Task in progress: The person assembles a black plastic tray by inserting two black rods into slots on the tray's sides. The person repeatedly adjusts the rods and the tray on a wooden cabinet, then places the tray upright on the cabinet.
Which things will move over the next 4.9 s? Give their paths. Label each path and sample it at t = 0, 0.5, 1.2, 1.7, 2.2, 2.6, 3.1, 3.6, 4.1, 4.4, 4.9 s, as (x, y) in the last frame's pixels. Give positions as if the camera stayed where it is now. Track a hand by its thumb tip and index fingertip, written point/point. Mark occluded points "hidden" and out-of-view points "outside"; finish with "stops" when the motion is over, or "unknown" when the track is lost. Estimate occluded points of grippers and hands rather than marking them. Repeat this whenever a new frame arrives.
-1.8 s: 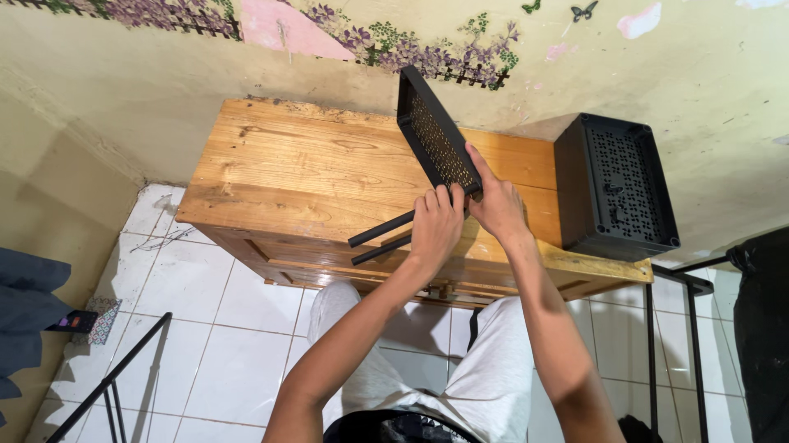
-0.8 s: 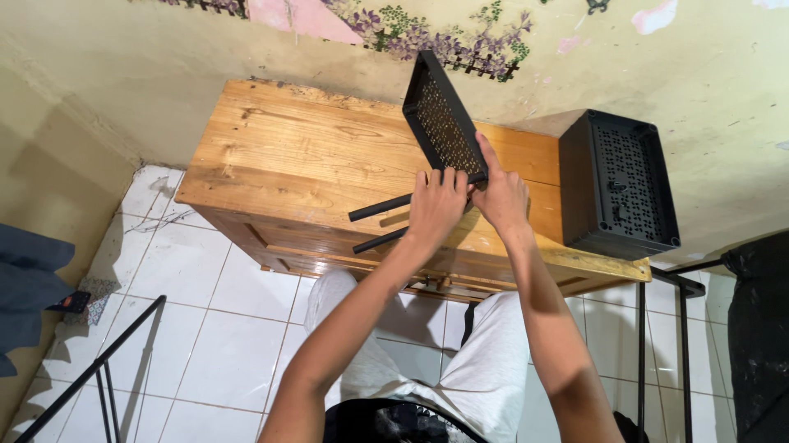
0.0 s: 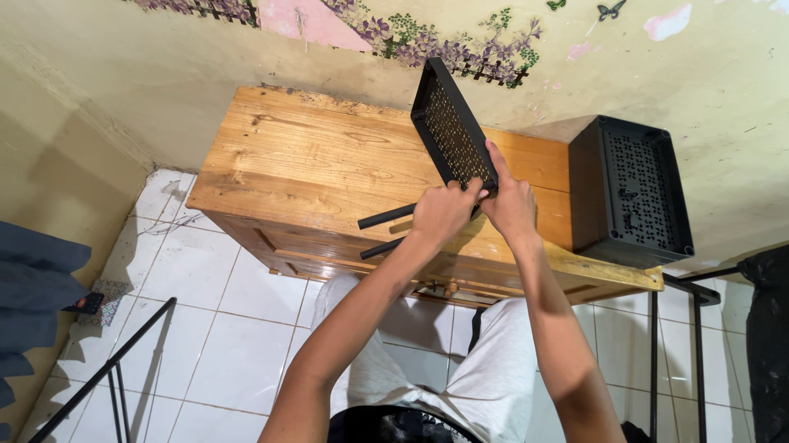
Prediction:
left hand: (483, 193)/(470, 187) (478, 193)/(462, 194) (487, 194)/(467, 188) (491, 191)/(461, 199) (454, 203)/(479, 178) (473, 194)/(476, 176) (481, 195)/(469, 194) (483, 196)/(467, 195) (484, 193)/(471, 196) (456, 203)/(466, 180) (477, 190)/(478, 183)

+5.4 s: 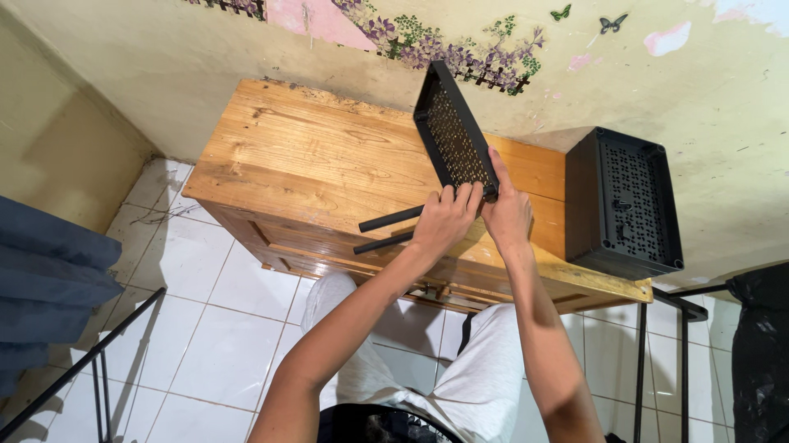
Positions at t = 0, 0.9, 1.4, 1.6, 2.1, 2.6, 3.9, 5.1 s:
black rod: (415, 212) (409, 205) (400, 206) (393, 207) (411, 209) stops
left hand: (468, 204)/(472, 183) (472, 202)/(467, 182) (476, 200)/(451, 196) (477, 192)/(452, 208) (475, 200)/(472, 180) (480, 199)/(477, 184) (484, 194)/(474, 193) (484, 198)/(469, 194)

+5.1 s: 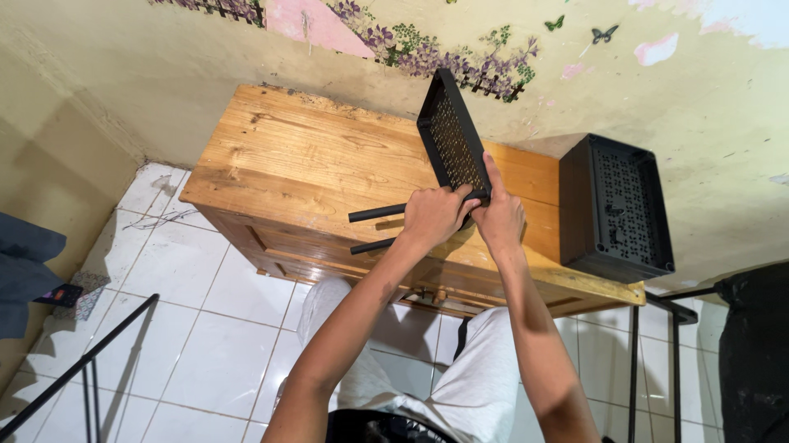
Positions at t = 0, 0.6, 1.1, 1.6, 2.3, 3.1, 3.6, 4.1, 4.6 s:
left hand: (478, 202)/(463, 197) (476, 203)/(469, 186) (474, 204)/(448, 203) (471, 202)/(468, 186) (485, 204)/(454, 204) (481, 207)/(475, 188) (479, 207)/(471, 198) (479, 203)/(481, 186) (475, 205)/(473, 192)

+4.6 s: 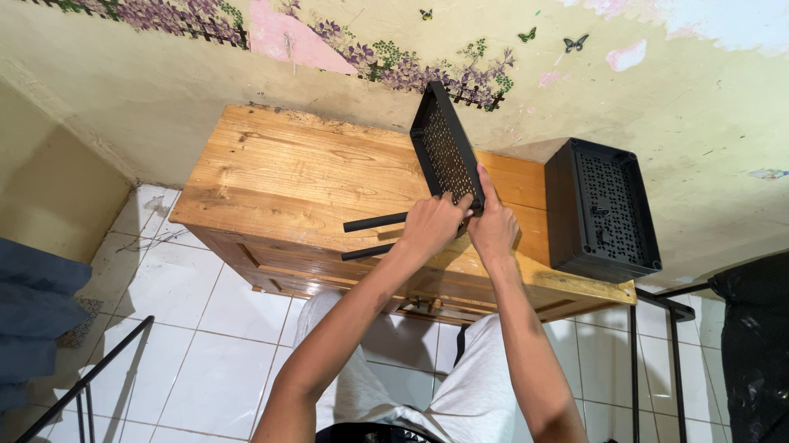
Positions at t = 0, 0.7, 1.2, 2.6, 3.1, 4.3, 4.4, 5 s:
left hand: (465, 213)/(462, 201) (469, 211)/(466, 203) (459, 219)/(466, 198) (476, 212)/(468, 203) (479, 212)/(462, 213) (463, 214)/(457, 199) (459, 215)/(447, 203) (463, 208)/(450, 212)

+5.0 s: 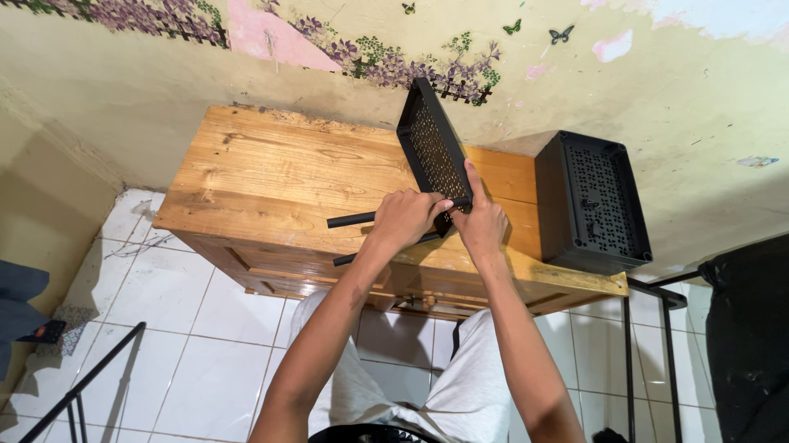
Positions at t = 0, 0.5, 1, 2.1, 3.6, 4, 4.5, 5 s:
black rod: (375, 217) (381, 220) (378, 216) (380, 219) (385, 219) (390, 223) (388, 222) (379, 223)
left hand: (450, 202)/(438, 207) (447, 212)/(444, 196) (451, 213)/(445, 196) (457, 211)/(440, 207) (454, 213)/(449, 199) (455, 215)/(456, 197) (436, 219)/(447, 197) (453, 206)/(452, 206)

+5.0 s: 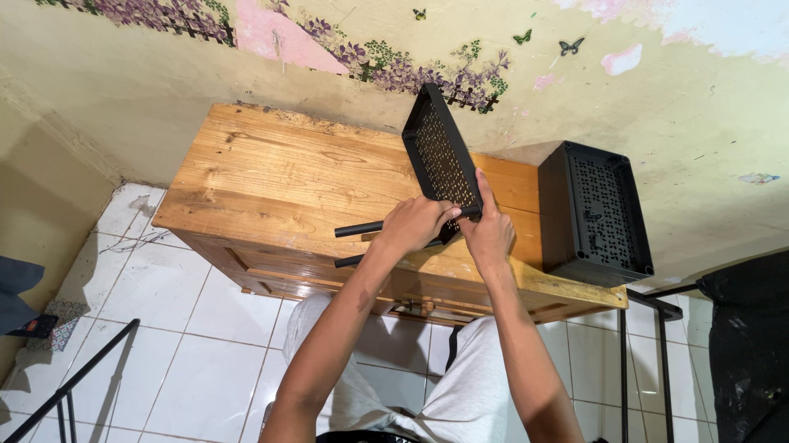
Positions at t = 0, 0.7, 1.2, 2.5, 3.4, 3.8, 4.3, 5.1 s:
left hand: (458, 210)/(456, 211) (447, 218)/(450, 212) (454, 222)/(453, 205) (437, 220)/(449, 199) (453, 224)/(449, 205) (455, 220)/(456, 202) (465, 217)/(455, 209) (458, 209)/(451, 226)

